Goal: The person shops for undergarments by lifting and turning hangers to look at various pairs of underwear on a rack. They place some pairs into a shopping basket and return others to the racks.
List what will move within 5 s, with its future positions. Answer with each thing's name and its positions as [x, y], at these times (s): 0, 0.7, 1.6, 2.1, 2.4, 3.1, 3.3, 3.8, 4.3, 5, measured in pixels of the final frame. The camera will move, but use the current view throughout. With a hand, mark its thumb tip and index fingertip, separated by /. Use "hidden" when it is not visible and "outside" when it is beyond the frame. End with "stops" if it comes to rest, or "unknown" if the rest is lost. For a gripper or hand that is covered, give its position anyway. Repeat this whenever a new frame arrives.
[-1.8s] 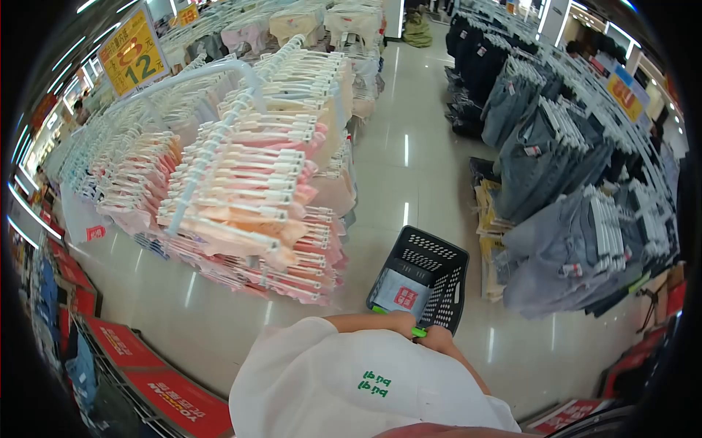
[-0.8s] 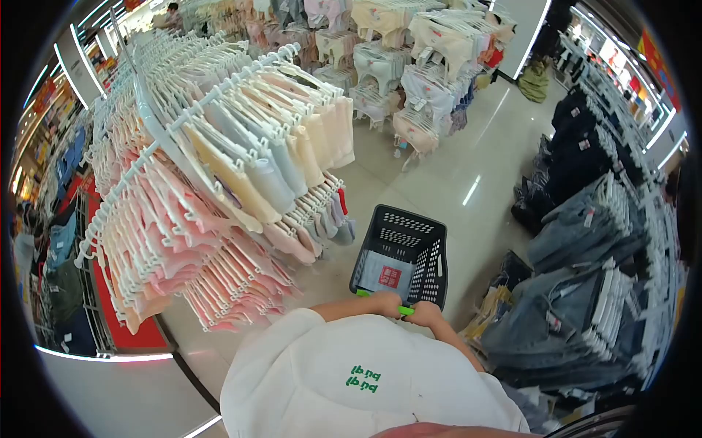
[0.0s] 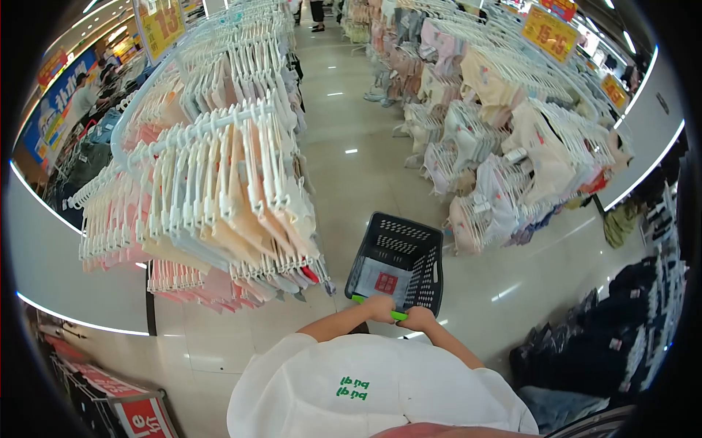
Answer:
black shopping basket with green handle: [396, 265] [392, 184] [367, 121] [353, 102] [346, 92] [341, 90] [340, 77] [341, 85] stops
left hand: [390, 323]/[388, 315] [409, 225]/[404, 222] [389, 142]/[382, 141] [356, 130]/[347, 124] [334, 171]/[329, 177] [302, 118]/[294, 120] [293, 103]/[286, 107] [280, 72]/[268, 71] [291, 70]/[281, 66] [292, 84]/[277, 76]
right hand: [397, 325]/[407, 321] [415, 231]/[421, 228] [393, 147]/[397, 147] [381, 117]/[384, 117] [371, 103]/[373, 104] [352, 88]/[348, 84] [329, 82]/[323, 78] [283, 47]/[272, 44] [276, 46]/[269, 46] [276, 47]/[269, 45]

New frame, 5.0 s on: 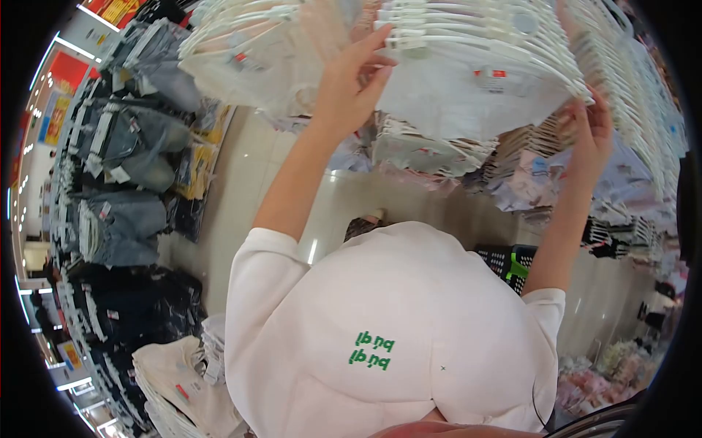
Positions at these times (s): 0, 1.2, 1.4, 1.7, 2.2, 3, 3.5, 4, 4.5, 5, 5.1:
black shopping basket with green handle: [507, 266] [507, 266] [507, 266] [507, 266] [507, 266] [544, 288] [546, 297] [551, 290] [600, 262] stops
left hand: [385, 71]/[386, 32] [388, 58]/[385, 28] [386, 57]/[382, 28] [382, 54]/[379, 25] [379, 42]/[379, 20] [372, 54]/[359, 26] [411, 88]/[391, 59] [511, 164]/[520, 141] [605, 155]/[626, 121] [624, 162]/[640, 145] [625, 164]/[640, 146]
right hand: [578, 102]/[584, 89] [580, 109]/[585, 97] [578, 109]/[584, 96] [576, 111]/[582, 95] [584, 121]/[582, 107] [515, 294]/[538, 288] [523, 288]/[528, 295] [527, 286]/[529, 293] [606, 248]/[621, 246] [654, 185]/[662, 180] [654, 184]/[662, 178]

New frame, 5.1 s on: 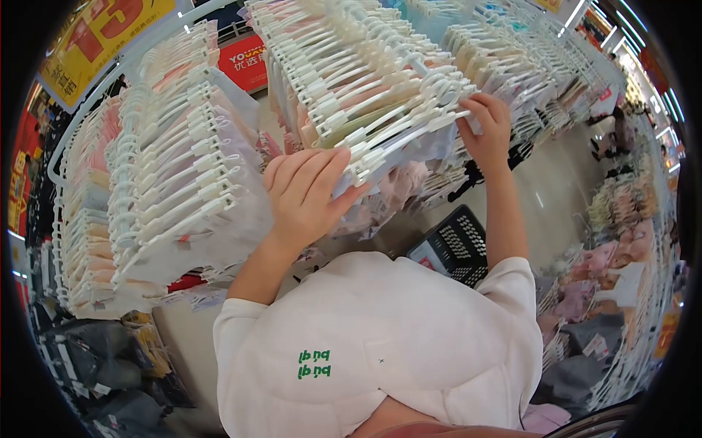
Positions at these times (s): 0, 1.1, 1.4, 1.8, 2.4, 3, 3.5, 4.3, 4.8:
left hand: [356, 180]/[344, 151] [315, 189]/[315, 173] [347, 193]/[332, 167] [345, 186]/[330, 161] [336, 183]/[333, 173] [332, 177]/[332, 164] [329, 177]/[334, 159] [352, 184]/[329, 144] [357, 186]/[318, 140]
right hand: [462, 117]/[466, 102] [473, 109]/[478, 94] [477, 108]/[495, 87] [484, 112]/[493, 93] [488, 117]/[503, 103] [482, 116]/[495, 99] [479, 121]/[492, 105] [433, 110]/[446, 70] [431, 119]/[450, 76]

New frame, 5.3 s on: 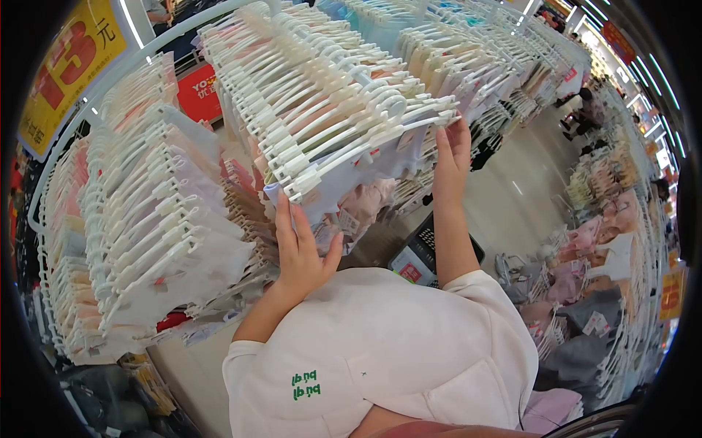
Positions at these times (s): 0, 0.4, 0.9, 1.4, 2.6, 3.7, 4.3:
black shopping basket with green handle: [428, 252] [428, 252] [443, 264] [423, 281] [404, 286] stops
pink underwear with holographic sticker: [360, 210] [360, 210] [360, 210] [360, 210] [324, 259] [341, 265] [339, 282]
left hand: [336, 237]/[296, 203] [322, 246]/[297, 216] [274, 304]/[274, 298] [284, 355]/[270, 348] [290, 290]/[279, 268] [300, 252]/[300, 244] [277, 248]/[276, 244]
right hand: [439, 131]/[453, 112] [443, 145]/[472, 127] [404, 293]/[419, 286] [395, 307]/[407, 298] [367, 229]/[367, 222] [370, 203]/[361, 195] [391, 222]/[396, 216]

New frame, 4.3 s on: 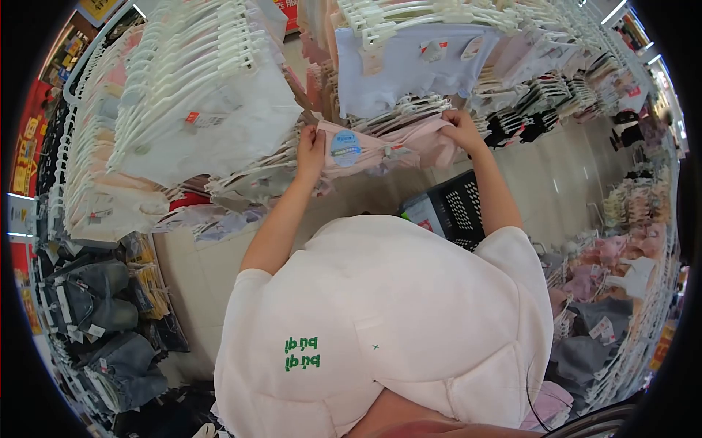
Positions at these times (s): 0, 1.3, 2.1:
pink underwear with holographic sticker: [386, 147] [331, 187] [219, 247]
left hand: [321, 131]/[320, 127] [268, 178]/[271, 171] [185, 225]/[186, 220]
right hand: [442, 133]/[448, 129] [408, 165]/[415, 156] [203, 219]/[185, 203]

